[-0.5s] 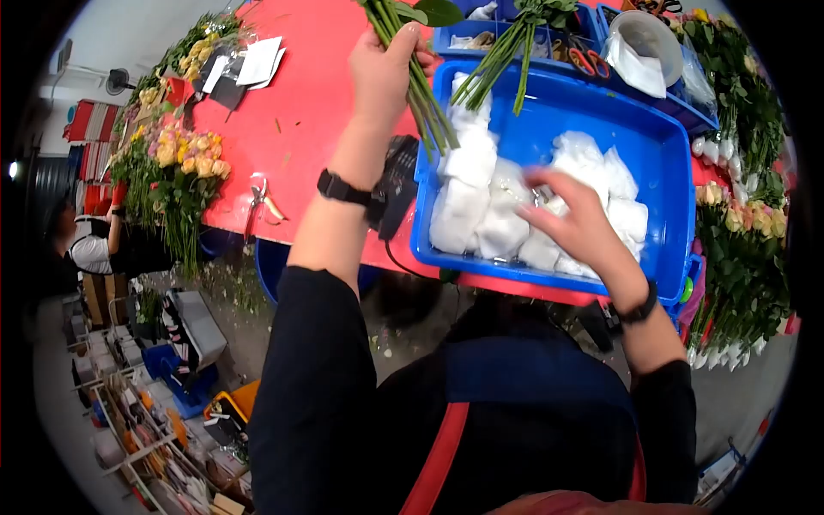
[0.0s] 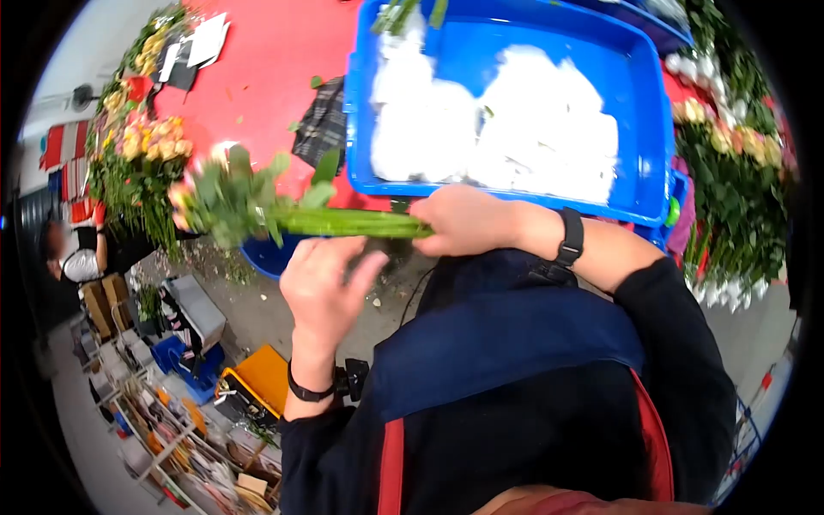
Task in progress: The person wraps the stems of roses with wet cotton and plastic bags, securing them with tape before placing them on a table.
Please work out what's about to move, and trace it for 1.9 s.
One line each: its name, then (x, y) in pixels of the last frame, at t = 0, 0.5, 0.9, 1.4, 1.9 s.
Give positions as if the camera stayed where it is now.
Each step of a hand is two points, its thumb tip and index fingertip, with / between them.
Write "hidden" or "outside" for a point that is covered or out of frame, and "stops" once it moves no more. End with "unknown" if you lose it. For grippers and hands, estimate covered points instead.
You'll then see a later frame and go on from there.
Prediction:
bunch of long-stemmed roses: (303, 216) (428, 265) (442, 252) (416, 255) (386, 252)
white wet cotton sheet: hidden (531, 154) (525, 149) (450, 151) (424, 137)
left hand: (376, 257)/(361, 228) (468, 241)/(449, 239) (483, 209)/(470, 219) (445, 199)/(435, 203) (413, 197)/(406, 207)
right hand: (422, 245)/(429, 229) (518, 151)/(527, 147) (535, 141)/(544, 138) (484, 132)/(485, 123) (459, 105)/(466, 104)

